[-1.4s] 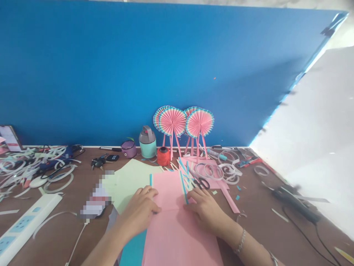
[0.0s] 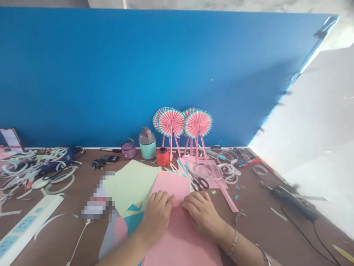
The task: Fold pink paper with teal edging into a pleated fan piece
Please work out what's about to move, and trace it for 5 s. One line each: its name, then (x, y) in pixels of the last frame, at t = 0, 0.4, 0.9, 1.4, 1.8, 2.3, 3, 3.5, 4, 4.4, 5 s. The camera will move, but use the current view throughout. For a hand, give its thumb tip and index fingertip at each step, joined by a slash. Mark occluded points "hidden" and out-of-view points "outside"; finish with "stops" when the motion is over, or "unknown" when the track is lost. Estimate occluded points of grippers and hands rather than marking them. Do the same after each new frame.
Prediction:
pink paper with teal edging: (173, 189) (175, 190) (172, 192) (172, 192) (172, 191) (172, 191) (172, 190) (173, 191) (175, 181) (172, 184) (174, 190)
left hand: (169, 204)/(176, 198) (161, 203)/(162, 209) (156, 207)/(156, 213) (156, 203)/(155, 211) (156, 202)/(155, 207) (156, 202)/(155, 208) (166, 208)/(174, 211) (152, 206)/(162, 212) (159, 197)/(164, 201) (159, 194)/(165, 190) (167, 205)/(171, 207)
right hand: (187, 208)/(182, 208) (189, 207)/(189, 210) (192, 204)/(194, 210) (192, 201)/(195, 207) (193, 201)/(195, 205) (193, 201)/(196, 205) (184, 208)/(177, 209) (197, 208)/(192, 211) (193, 200)/(185, 198) (190, 210)/(181, 204) (191, 204)/(189, 209)

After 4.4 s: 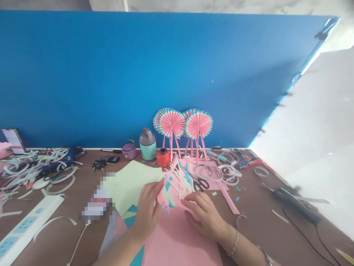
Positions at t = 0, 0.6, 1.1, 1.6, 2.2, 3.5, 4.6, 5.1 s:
pink paper with teal edging: (172, 185) (175, 191) (172, 193) (172, 193) (172, 193) (175, 183) (172, 193) (172, 194)
left hand: (160, 195)/(166, 191) (167, 207)/(171, 208) (158, 209)/(162, 216) (157, 205)/(160, 212) (159, 204)/(163, 209) (157, 195)/(162, 199) (167, 207)/(171, 210) (157, 204)/(162, 210)
right hand: (190, 211)/(182, 205) (191, 206)/(190, 211) (193, 208)/(188, 210) (192, 204)/(191, 209) (192, 203)/(189, 206) (195, 198)/(186, 196) (190, 210)/(188, 213) (190, 204)/(188, 208)

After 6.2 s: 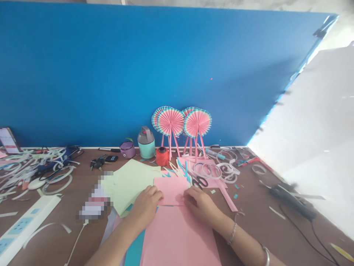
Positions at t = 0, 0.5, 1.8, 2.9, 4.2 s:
pink paper with teal edging: (172, 191) (172, 191) (180, 183) (171, 194) (170, 192)
left hand: (155, 200)/(164, 203) (156, 203)/(167, 209) (172, 198)/(177, 198) (158, 204)/(163, 209) (155, 200)/(161, 204)
right hand: (189, 199)/(185, 201) (190, 204)/(181, 207) (184, 209)/(171, 207) (191, 204)/(184, 206) (190, 199)/(187, 202)

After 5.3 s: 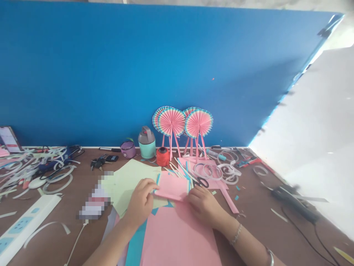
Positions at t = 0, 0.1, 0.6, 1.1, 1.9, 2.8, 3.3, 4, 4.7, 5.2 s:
pink paper with teal edging: (173, 187) (173, 185) (168, 180) (172, 194) (170, 196) (170, 196) (171, 195) (171, 194) (171, 189) (170, 184)
left hand: (149, 196)/(160, 194) (150, 195)/(157, 195) (163, 192)/(167, 198) (168, 205)/(176, 201) (154, 206)/(159, 214) (154, 202)/(159, 207) (153, 201)/(159, 206) (165, 205)/(174, 207) (144, 191)/(152, 189) (169, 193)/(174, 197)
right hand: (194, 203)/(186, 203) (193, 199)/(185, 198) (187, 209)/(178, 204) (187, 202)/(183, 205) (190, 208)/(185, 209) (191, 202)/(187, 205) (191, 201)/(186, 203) (187, 205)/(177, 205) (190, 201)/(182, 201) (184, 209)/(174, 208)

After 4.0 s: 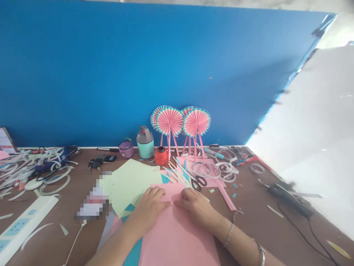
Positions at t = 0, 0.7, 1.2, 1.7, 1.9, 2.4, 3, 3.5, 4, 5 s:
pink paper with teal edging: (170, 194) (170, 188) (168, 184) (171, 193) (171, 194) (170, 197) stops
left hand: (163, 204)/(173, 206) (142, 191)/(151, 188) (168, 192)/(173, 196) (165, 200)/(177, 191) (165, 204)/(174, 202) (157, 204)/(161, 210) (155, 202)/(160, 208) (153, 205)/(159, 211) (153, 204)/(159, 211) (154, 201)/(161, 208)
right hand: (186, 204)/(175, 204) (188, 200)/(181, 200) (182, 208)/(173, 207) (187, 203)/(178, 198) (186, 203)/(182, 206) (192, 207)/(182, 206) (191, 205)/(185, 207) (198, 221)/(183, 208) (197, 220)/(185, 212) (188, 202)/(184, 208)

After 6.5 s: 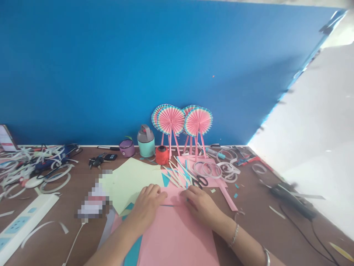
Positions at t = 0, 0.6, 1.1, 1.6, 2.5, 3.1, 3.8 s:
pink paper with teal edging: (172, 196) (170, 196) (172, 183) (171, 183) (173, 199) stops
left hand: (156, 200)/(166, 201) (148, 200)/(158, 209) (159, 198)/(164, 200) (160, 192)/(167, 191) (159, 204)/(161, 213) (156, 201)/(159, 207) (156, 198)/(160, 205)
right hand: (189, 201)/(181, 201) (194, 207)/(186, 209) (192, 197)/(184, 194) (187, 209)/(177, 205) (190, 205)/(184, 207) (189, 200)/(185, 205) (189, 199)/(189, 203)

